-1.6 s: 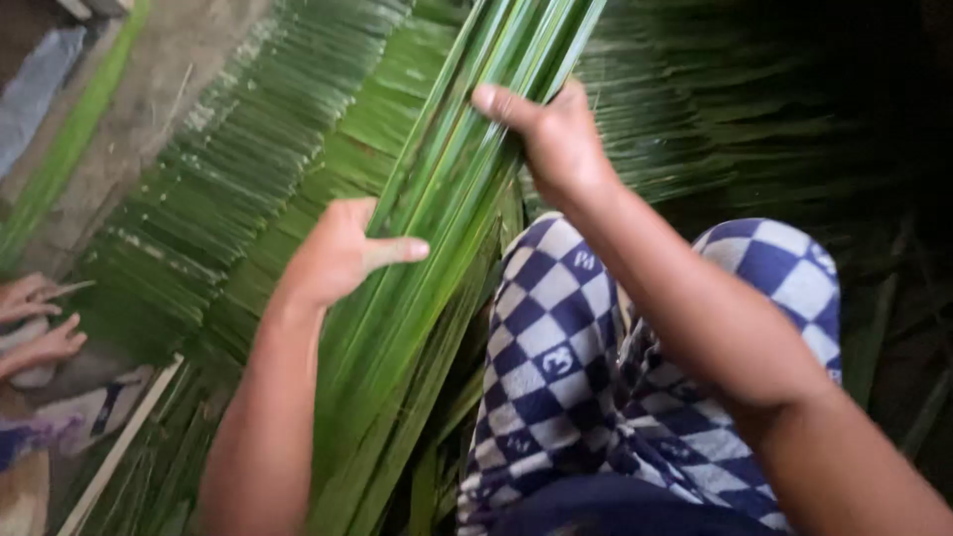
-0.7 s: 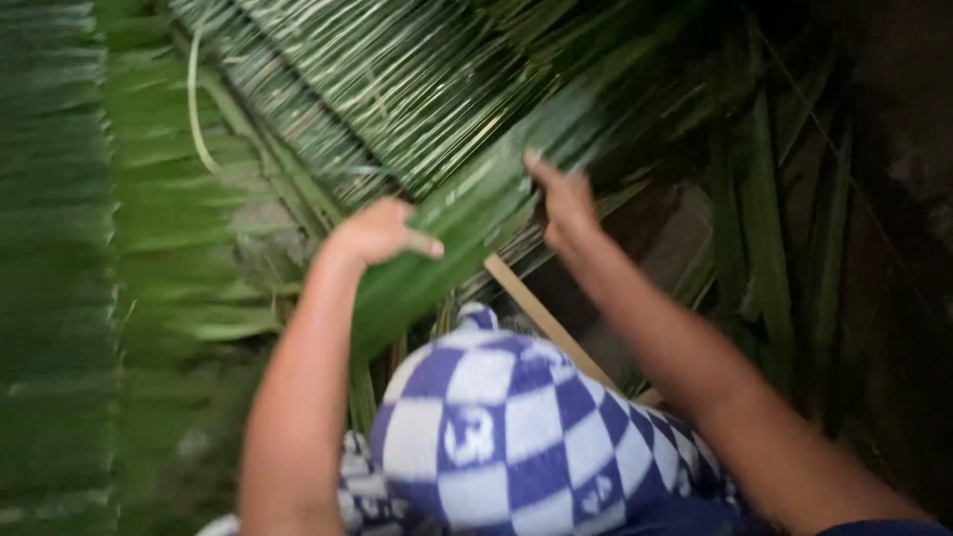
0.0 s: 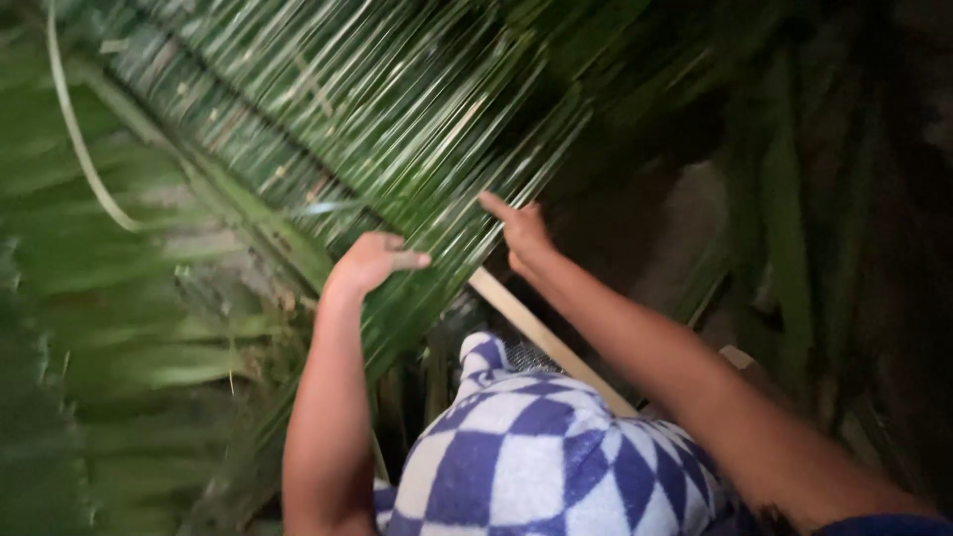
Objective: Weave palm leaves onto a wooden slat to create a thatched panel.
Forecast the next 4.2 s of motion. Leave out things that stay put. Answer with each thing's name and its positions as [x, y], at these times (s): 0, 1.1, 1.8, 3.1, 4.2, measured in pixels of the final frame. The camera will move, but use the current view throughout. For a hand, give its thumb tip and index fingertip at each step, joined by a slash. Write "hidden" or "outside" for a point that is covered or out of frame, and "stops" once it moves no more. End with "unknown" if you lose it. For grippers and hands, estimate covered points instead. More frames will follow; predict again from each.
bunch of long green palm leaves: [454, 238] [445, 246] [444, 248] [459, 228] [534, 167]
stitched palm thatch panel: [365, 82] [365, 82] [365, 82] [403, 99] [386, 82]
pale wooden slat: [548, 339] [548, 339] [548, 339] [579, 356] [559, 353]
left hand: [426, 264]/[402, 249] [428, 266]/[406, 254] [429, 259]/[404, 261] [486, 268]/[424, 261] [438, 235]/[430, 242]
right hand: [475, 197]/[489, 190] [457, 228]/[482, 231] [439, 229]/[447, 237] [460, 212]/[474, 217] [655, 111]/[668, 62]

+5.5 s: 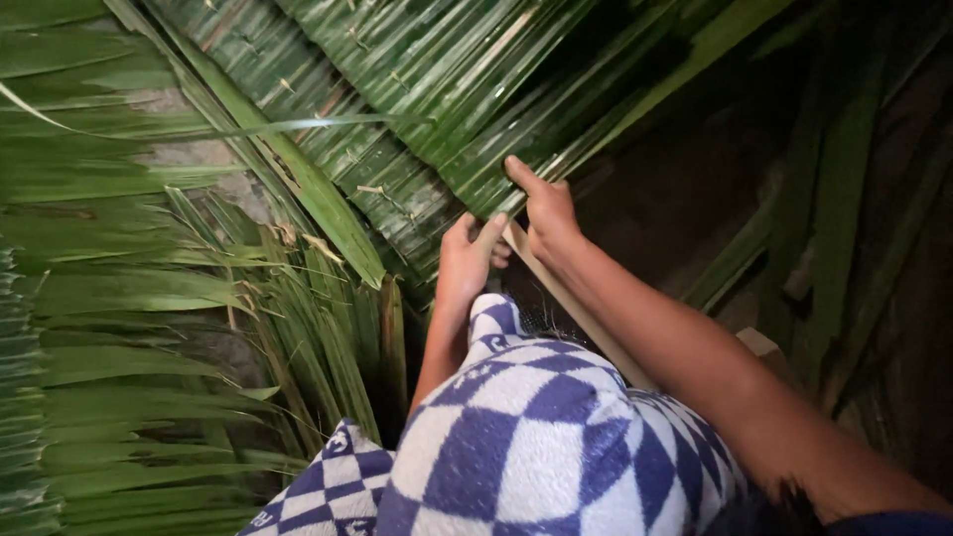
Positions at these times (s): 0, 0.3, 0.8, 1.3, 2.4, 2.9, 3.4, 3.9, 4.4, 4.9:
bunch of long green palm leaves: [573, 119] [571, 119] [583, 113] [585, 108] [585, 122] [590, 111] [549, 93] [562, 96] [557, 90] [553, 87]
pale wooden slat: [575, 310] [576, 309] [575, 308] [571, 303] [584, 309] [565, 297] [559, 292] [554, 284] stops
left hand: [501, 217]/[498, 222] [498, 215]/[499, 231] [488, 177]/[478, 181] [468, 161]/[466, 177] [493, 224]/[498, 231] [450, 194]/[469, 213] [446, 185]/[463, 200] [446, 186]/[461, 204] [447, 186]/[462, 202] [457, 163]/[452, 181]
right hand: [493, 154]/[510, 163] [490, 147]/[517, 163] [506, 148]/[516, 152] [503, 151]/[516, 154] [516, 148]/[530, 153] [508, 145]/[518, 152] [481, 126]/[497, 125] stops

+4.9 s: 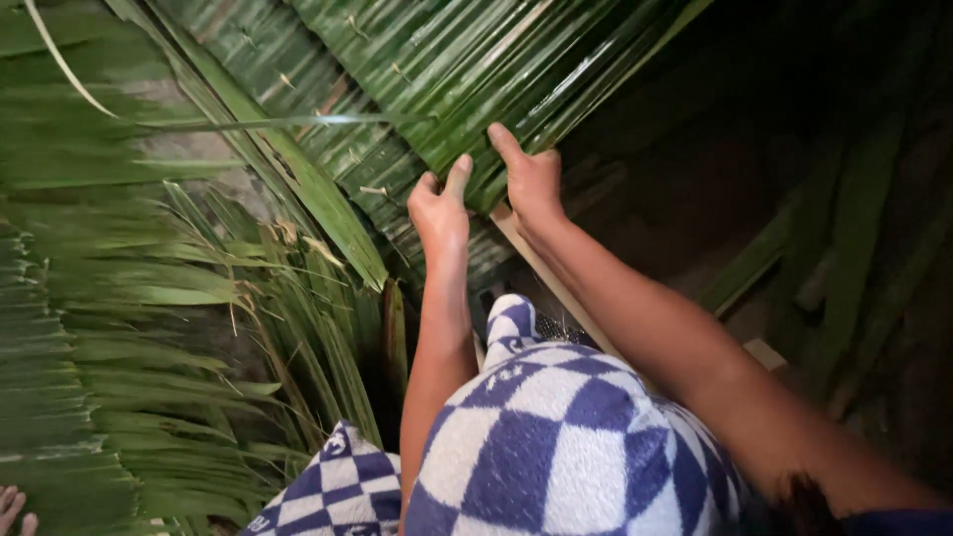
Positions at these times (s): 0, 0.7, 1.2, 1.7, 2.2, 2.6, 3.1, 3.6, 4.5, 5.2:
bunch of long green palm leaves: [566, 92] [565, 93] [571, 92] [572, 79] [592, 77] [594, 68] [595, 69] [582, 82] [579, 80] [592, 77]
stitched palm thatch panel: [439, 52] [433, 48] [437, 47] [431, 21] [433, 7] outside outside outside [428, 5] outside
long thin binding strip: [164, 127] [164, 127] [164, 127] [164, 127] [164, 127] [164, 127] [164, 127] [214, 88] [297, 249] [320, 286]
left hand: [464, 169]/[458, 186] [463, 193]/[465, 207] [466, 188]/[467, 200] [476, 174]/[472, 184] [466, 146]/[436, 159] [467, 143]/[451, 144] [329, 16]/[316, 3] outside/[287, 10] [455, 139]/[449, 144] [458, 145]/[445, 147]
right hand: [490, 130]/[504, 133] [492, 135]/[506, 148] [516, 177]/[519, 186] [476, 145]/[499, 134] [495, 143]/[513, 141] [470, 130]/[489, 130] [481, 134]/[500, 134] [477, 135]/[493, 129] [478, 132]/[501, 138] [474, 138]/[490, 138]

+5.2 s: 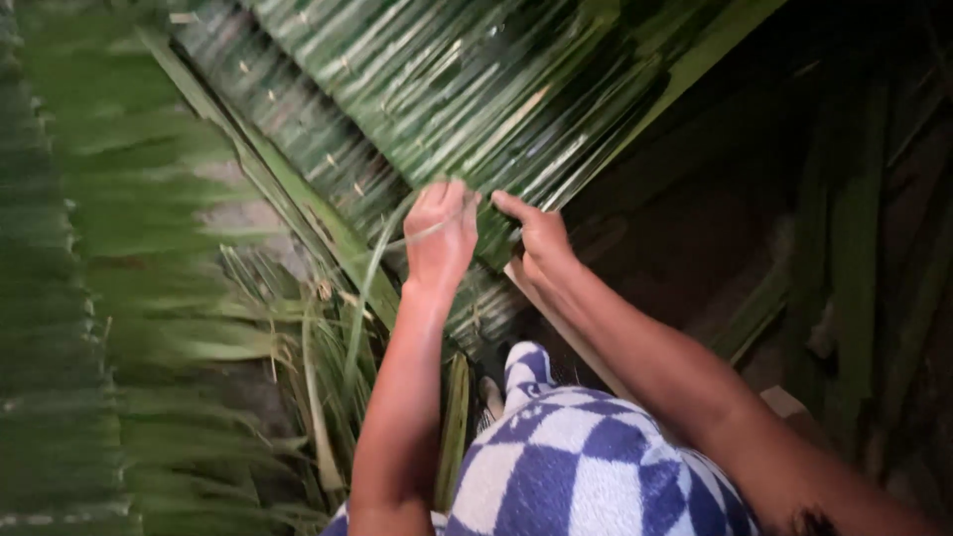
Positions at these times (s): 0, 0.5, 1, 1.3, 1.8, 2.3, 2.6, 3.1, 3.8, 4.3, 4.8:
stitched palm thatch panel: [439, 67] [442, 58] [444, 63] [446, 68] [448, 85] [453, 89] [449, 91] [451, 100] stops
pale wooden slat: [566, 335] [574, 327] [578, 334] [575, 329] [572, 321] [570, 316] [567, 312] [567, 314] [567, 313] [567, 316] [569, 321]
long thin binding strip: [365, 298] [259, 315] [327, 312] [298, 327] [316, 314] [313, 311] [316, 310] [305, 315] [319, 313] [340, 306] [328, 331]
left hand: [475, 195]/[463, 197] [453, 231]/[446, 223] [487, 232]/[480, 224] [469, 210]/[478, 210] [475, 202]/[480, 210] [482, 217]/[480, 221] [489, 215]/[486, 222] [491, 208]/[485, 216] [488, 203]/[488, 218] [455, 201]/[478, 211] [491, 220]/[481, 214]
right hand: [488, 190]/[502, 190] [492, 186]/[506, 180] [493, 185]/[512, 181] [492, 187]/[510, 181] [493, 183]/[510, 177] [496, 184]/[513, 174] [494, 183]/[511, 176] [495, 184]/[511, 177] [494, 184]/[510, 179] [494, 185]/[510, 182] [491, 189]/[507, 187]

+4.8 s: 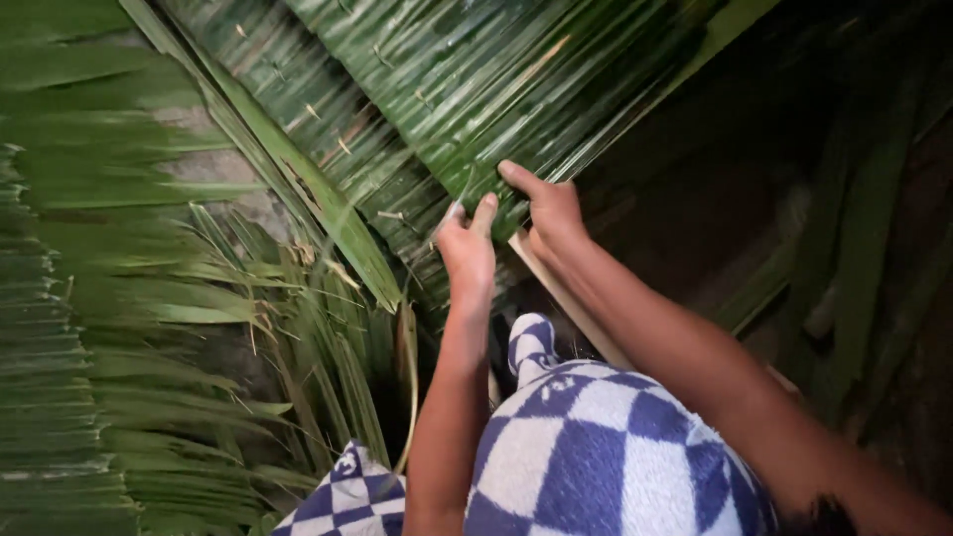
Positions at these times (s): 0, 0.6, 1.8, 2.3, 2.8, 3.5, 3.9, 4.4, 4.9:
bunch of long green palm leaves: [593, 116] [627, 71] [643, 84] [633, 63] [614, 76] [613, 87] [621, 83] [614, 91] [612, 88]
stitched palm thatch panel: [454, 60] outside outside outside outside [444, 17] [445, 12] [455, 32] [458, 22]
pale wooden slat: [570, 305] [537, 262] [527, 257] [550, 280] [555, 293] [556, 298] stops
long thin binding strip: [313, 320] [407, 372] hidden [361, 61] [246, 205] [273, 81] [340, 135] [257, 225] [392, 219]
left hand: [491, 195]/[480, 187] [496, 224]/[496, 226] unknown

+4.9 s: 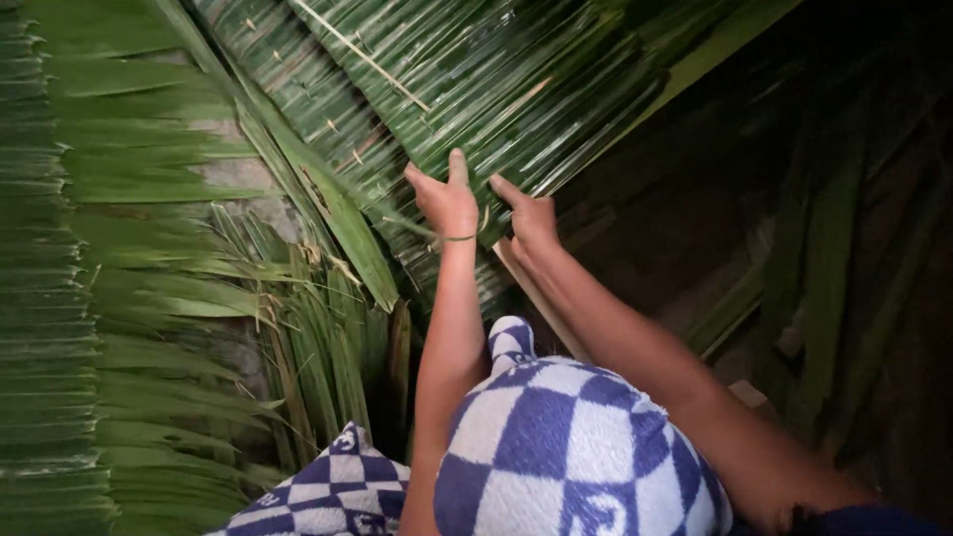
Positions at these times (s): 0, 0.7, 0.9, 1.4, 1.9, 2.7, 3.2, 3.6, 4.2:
bunch of long green palm leaves: [591, 119] [604, 108] [606, 107] [602, 114] [614, 103] [541, 66] [504, 47] [518, 63] [508, 75]
stitched palm thatch panel: [462, 60] [463, 44] [462, 51] [465, 58] outside outside outside outside [367, 1]
pale wooden slat: [543, 304] [543, 304] [548, 307] [553, 317] [528, 255] [468, 238] [475, 278] [489, 282] [474, 274]
long thin binding strip: [395, 220] [395, 220] [277, 214] [400, 56] [208, 133] [208, 133] outside [157, 34] [149, 137]
left hand: [458, 155]/[420, 161] [452, 166]/[428, 174] [461, 202]/[428, 185] [508, 239]/[512, 257] [480, 182]/[464, 167] [408, 187]/[378, 160] [373, 159]/[388, 163] [371, 153]/[400, 174] [339, 151]/[371, 157]
right hand: [484, 172]/[497, 174] [485, 162]/[513, 180] [492, 164]/[513, 170] [498, 171]/[512, 178] [549, 266]/[560, 275] [441, 219]/[448, 236] [411, 160]/[401, 186] [412, 159]/[416, 197] [413, 147]/[409, 178]

